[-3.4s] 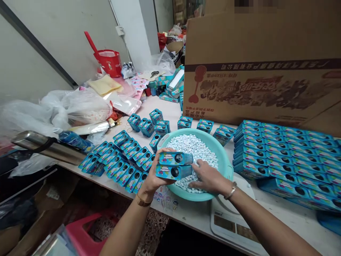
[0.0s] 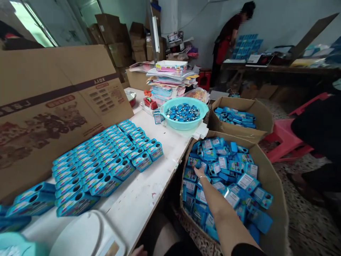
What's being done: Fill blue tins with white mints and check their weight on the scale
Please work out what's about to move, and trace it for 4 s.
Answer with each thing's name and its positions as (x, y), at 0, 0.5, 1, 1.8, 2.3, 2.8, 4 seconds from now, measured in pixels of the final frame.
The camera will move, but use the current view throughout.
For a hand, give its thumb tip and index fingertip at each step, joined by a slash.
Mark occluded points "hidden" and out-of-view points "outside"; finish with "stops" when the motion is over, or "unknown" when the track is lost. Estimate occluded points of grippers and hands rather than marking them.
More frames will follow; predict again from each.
pair of blue tins: hidden hidden (172, 202) outside hidden hidden outside

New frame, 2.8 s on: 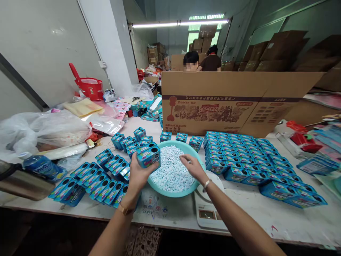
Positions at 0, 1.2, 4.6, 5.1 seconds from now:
pair of blue tins: (149, 156) (172, 157) stops
left hand: (159, 161)/(147, 150) (173, 164)/(168, 149) (175, 165)/(171, 152) unknown
right hand: (178, 159)/(178, 159) (174, 138)/(174, 142) (173, 139)/(172, 144) (175, 139)/(172, 145)

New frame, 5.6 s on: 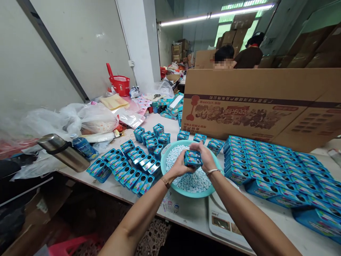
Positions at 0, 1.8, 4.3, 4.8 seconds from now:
pair of blue tins: (193, 159) (186, 162) hidden hidden
left hand: (194, 171)/(190, 151) (190, 174)/(184, 154) (189, 185)/(190, 179) unknown
right hand: (204, 137)/(195, 144) (200, 140)/(200, 145) (228, 160)/(224, 154) outside

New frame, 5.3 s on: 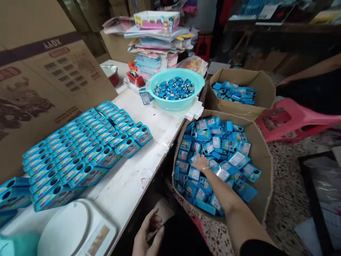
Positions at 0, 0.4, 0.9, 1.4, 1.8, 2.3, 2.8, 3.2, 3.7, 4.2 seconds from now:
blue tin: (196, 159) (191, 185) (150, 204) (141, 222) (126, 243) outside hidden outside outside outside
blue tin: hidden hidden (194, 174) (186, 171) (168, 192) outside outside outside outside outside
right hand: (188, 165)/(194, 153) (195, 179)/(182, 179) (174, 183)/(172, 172) (185, 172)/(184, 163) (164, 205)/(159, 198) outside unknown

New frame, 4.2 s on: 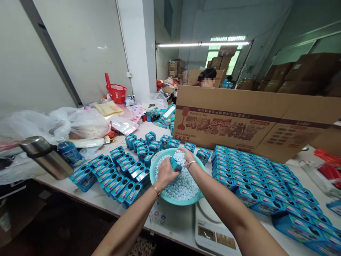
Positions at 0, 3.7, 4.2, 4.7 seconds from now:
blue tin: (174, 166) (179, 166) (175, 169) (177, 176)
left hand: (178, 171)/(172, 158) (183, 172)/(178, 158) (175, 173)/(176, 157) (184, 179)/(174, 160)

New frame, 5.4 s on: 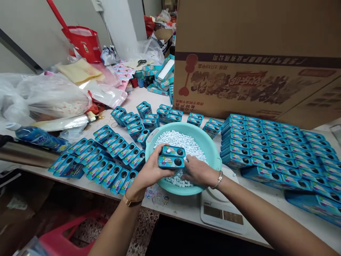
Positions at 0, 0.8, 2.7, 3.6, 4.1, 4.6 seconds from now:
blue tin: (171, 163) (183, 157) (155, 178) hidden hidden hidden
blue tin: (173, 151) (183, 147) (147, 175) hidden hidden hidden
left hand: (174, 172)/(170, 146) (182, 168)/(177, 144) outside/(215, 248) outside outside outside
right hand: (181, 176)/(180, 166) (197, 125)/(197, 130) unknown

